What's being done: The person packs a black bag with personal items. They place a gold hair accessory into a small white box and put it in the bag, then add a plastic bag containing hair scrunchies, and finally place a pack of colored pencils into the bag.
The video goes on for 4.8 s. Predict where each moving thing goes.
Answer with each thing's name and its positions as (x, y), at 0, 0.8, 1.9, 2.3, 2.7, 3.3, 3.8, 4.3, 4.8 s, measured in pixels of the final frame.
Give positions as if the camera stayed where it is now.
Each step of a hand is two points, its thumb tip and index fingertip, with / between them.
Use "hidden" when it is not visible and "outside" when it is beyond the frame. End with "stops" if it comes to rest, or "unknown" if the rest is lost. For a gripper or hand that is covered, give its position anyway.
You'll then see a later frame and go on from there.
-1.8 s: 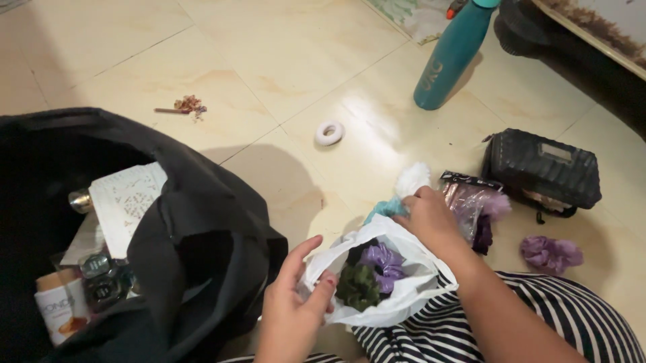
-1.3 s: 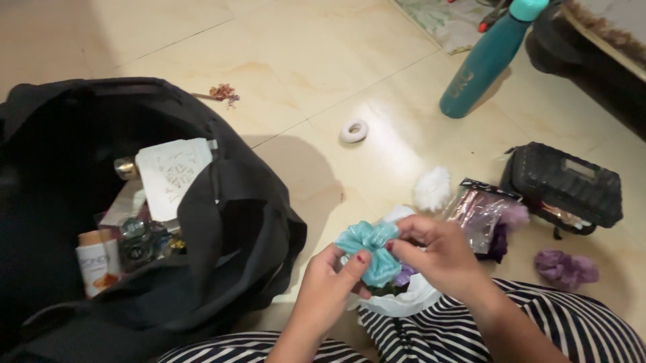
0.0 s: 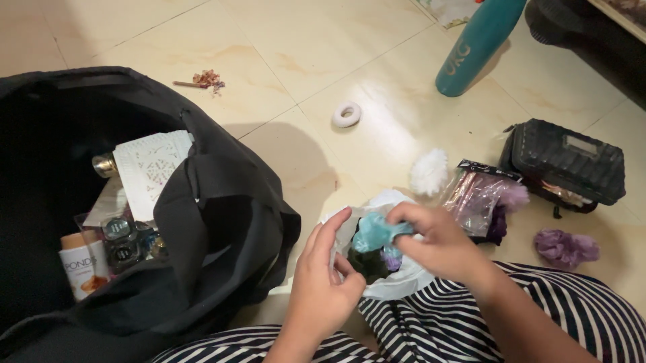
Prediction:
white plastic bag: (389, 267) (396, 244) (398, 285) (389, 278) (395, 255) (396, 257) (393, 259) (382, 279) (380, 268)
teal satin scrunchie: (378, 233) (384, 217) hidden hidden hidden (400, 218) (386, 222) (390, 225) (393, 227)
pink-lilac satin scrunchie: (565, 248) (565, 248) (384, 253) (376, 243) (364, 251) (384, 248) (361, 253) (342, 247) (341, 250)
violet satin scrunchie: (392, 259) (401, 239) hidden hidden hidden hidden hidden (405, 236) (372, 229)
dark green scrunchie: (367, 264) (370, 248) hidden hidden hidden hidden hidden hidden (381, 263)
left hand: (353, 275)/(349, 212) (342, 255)/(348, 216) (381, 260)/(374, 226) (354, 266)/(351, 229) (353, 263)/(359, 239) (379, 273)/(368, 232) (361, 256)/(347, 231) (345, 249)/(325, 229) (354, 258)/(328, 228)
right hand: (399, 243)/(388, 231) (434, 213)/(429, 196) (400, 255)/(397, 212) (400, 230)/(400, 203) (399, 251)/(388, 249) (411, 255)/(404, 239) (403, 250)/(403, 239) (442, 243)/(442, 232) (411, 236)/(401, 213)

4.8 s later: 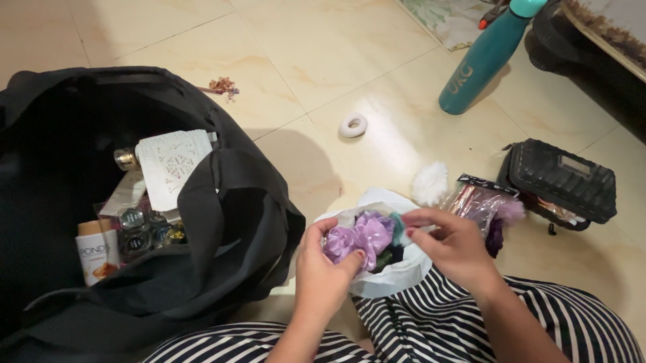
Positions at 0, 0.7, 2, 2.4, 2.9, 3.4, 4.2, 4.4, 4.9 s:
white plastic bag: (384, 264) (403, 224) (385, 250) (385, 253) (379, 263) (390, 263) (388, 242) stops
dark green scrunchie: (385, 259) hidden hidden hidden hidden (375, 253) (382, 246) stops
white fluffy scrunchie: (430, 184) (430, 184) (378, 243) (386, 251) (414, 224) (388, 228) (368, 224) (372, 225) (372, 220)
white ring hair tie: (353, 126) (353, 126) (353, 126) (353, 126) (353, 126) (353, 126) (353, 126) (367, 147) (418, 222)
left hand: (360, 254)/(336, 225) (362, 260)/(371, 221) (377, 257)/(375, 242) (359, 260)/(373, 259) (356, 244)/(355, 227) (354, 254)/(350, 212) (349, 249)/(348, 209) (348, 252)/(352, 211) (358, 233)/(350, 209)
right hand: (412, 238)/(404, 216) (363, 278)/(355, 249) (397, 253)/(395, 231) (406, 248)/(394, 231) (450, 227)/(416, 213) (410, 246)/(398, 225) (380, 143)/(359, 132) (376, 138)/(363, 123) (405, 226)/(400, 218)

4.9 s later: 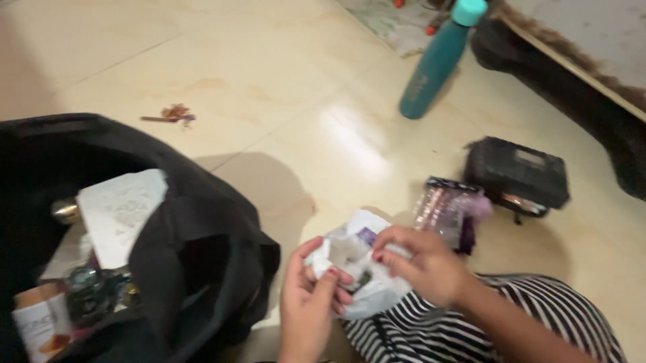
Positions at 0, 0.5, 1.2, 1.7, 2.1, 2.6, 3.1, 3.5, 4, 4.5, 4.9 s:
white plastic bag: (361, 272) (386, 262) (377, 282) (367, 288) (371, 319) (369, 306) (371, 296) (360, 283) (377, 257) (378, 290) (370, 295)
dark green scrunchie: (363, 278) (365, 285) (369, 296) (362, 301) hidden hidden hidden hidden hidden hidden hidden
white fluffy scrunchie: (346, 254) (367, 261) (361, 275) (353, 277) (353, 278) (352, 278) (352, 278) (352, 275) (358, 273) (364, 270) (357, 280)
white ring hair tie: (394, 252) (377, 258) (352, 266) (345, 272) (344, 272) (342, 272) (340, 273) (343, 269) hidden hidden hidden
dark purple satin scrunchie: (465, 237) (465, 237) (453, 245) (428, 250) (363, 276) (380, 271) (414, 246) (408, 296) (383, 292) (350, 287) (341, 290)
lilac fluffy scrunchie: (478, 207) (478, 207) (478, 207) (478, 207) (478, 207) (478, 207) (478, 207) (478, 207) (478, 207) (476, 206) (457, 221)
left hand: (333, 269)/(322, 242) (342, 289)/(323, 247) (335, 287)/(321, 246) (337, 286)/(327, 248) (344, 287)/(332, 256) (345, 289)/(333, 261) (339, 306)/(339, 252) (325, 327)/(328, 266) (334, 319)/(336, 250) (329, 313)/(333, 249) (332, 302)/(329, 249)
right hand: (381, 256)/(375, 247) (361, 296)/(343, 278) (456, 231)/(461, 232) (449, 244)/(436, 234) (392, 266)/(384, 261) (411, 231)/(397, 234) (435, 242)/(425, 220) (382, 266)/(376, 240) (342, 293)/(334, 281) (462, 218)/(487, 201) (477, 217)/(476, 204)

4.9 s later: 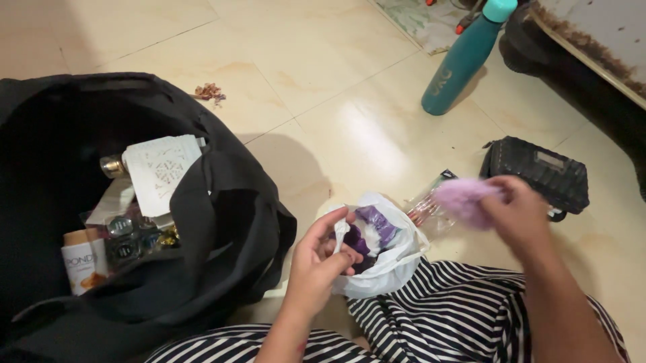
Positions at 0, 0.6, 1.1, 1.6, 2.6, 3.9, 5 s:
white plastic bag: (382, 252) (375, 272) (376, 252) (385, 262) (381, 252) (384, 259) (382, 287)
dark purple satin scrunchie: (355, 245) hidden hidden hidden (351, 229) (359, 259) hidden
lilac fluffy scrunchie: (466, 201) (378, 242) (380, 249) (366, 236) (386, 234) (402, 248) (383, 273)
left hand: (347, 255)/(346, 211) (359, 259)/(355, 224) (355, 253)/(349, 226) (352, 260)/(350, 210) (349, 253)/(335, 202) (343, 229)/(353, 221) (366, 249)/(369, 256)
right hand: (486, 197)/(486, 186) (395, 236)/(393, 211) (404, 243)/(394, 227) (379, 242)/(374, 219) (420, 240)/(430, 231) (401, 228)/(394, 211) (376, 236)/(370, 235)

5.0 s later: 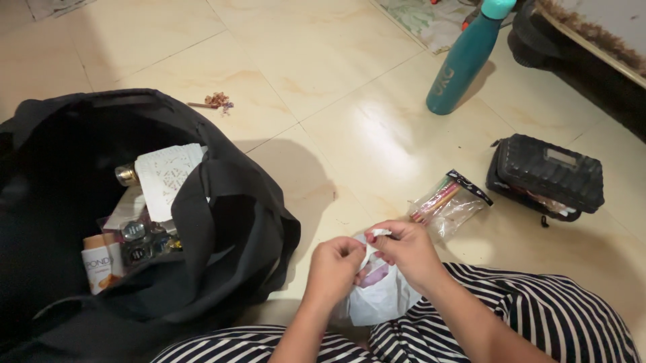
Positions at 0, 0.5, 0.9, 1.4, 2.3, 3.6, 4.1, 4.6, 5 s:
white plastic bag: (382, 287) (391, 275) (382, 289) (381, 292) (393, 277) (382, 287) (385, 287) (384, 283) (36, 200)
lilac fluffy scrunchie: (373, 274) (386, 263) (378, 277) (376, 284) hidden hidden hidden hidden hidden
left hand: (364, 250)/(367, 257) (377, 257)/(376, 251) (372, 243)/(362, 244) (366, 245)/(360, 249) (385, 281)/(389, 277) (363, 247)/(360, 248) (372, 254)/(373, 247) (381, 275)/(376, 249) (4, 258)/outside
right hand: (374, 237)/(369, 235) (386, 217)/(382, 221) (374, 230)/(371, 231) (371, 234)/(367, 234) (386, 216)/(386, 224) (373, 235)/(371, 236) (379, 224)/(376, 228) (411, 212)/(408, 211) (432, 191)/(432, 178)

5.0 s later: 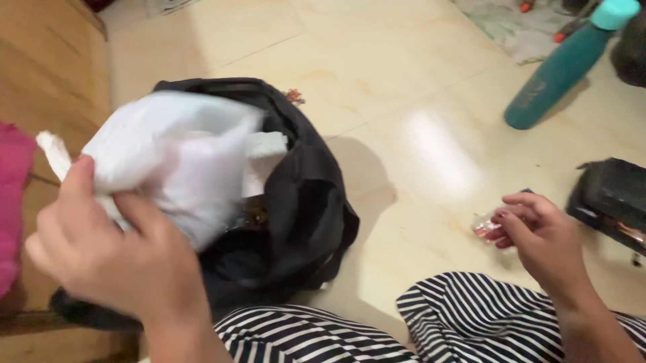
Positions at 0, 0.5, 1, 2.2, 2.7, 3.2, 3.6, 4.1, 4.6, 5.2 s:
white plastic bag: (172, 166) (199, 195) (201, 205) stops
clear packet with black header: (497, 224) (514, 230) (490, 237) (435, 231) (417, 223) (461, 208) (441, 206) (424, 202) (410, 210) (404, 203)
bunch of colored pencils: (490, 228) (505, 228) (477, 235) (432, 234) (413, 227) (430, 228) (444, 229) (440, 235) (491, 263) (434, 226)
left hand: (140, 211)/(117, 183) (223, 205)/(195, 216) (405, 238)/(391, 226) (441, 239)/(441, 227) (424, 225)/(425, 214) (461, 232)/(454, 212) (418, 210)/(437, 194) (394, 206)/(407, 190) (383, 215)/(398, 205) (453, 237)/(458, 235)
right hand: (511, 212)/(512, 199) (522, 224)/(561, 200) (505, 230)/(516, 216) (450, 235)/(445, 210) (477, 264)/(454, 247) (476, 251)/(452, 238) (472, 246)/(449, 239) (474, 253)/(455, 239) (525, 279)/(514, 279) (460, 255)/(450, 264)

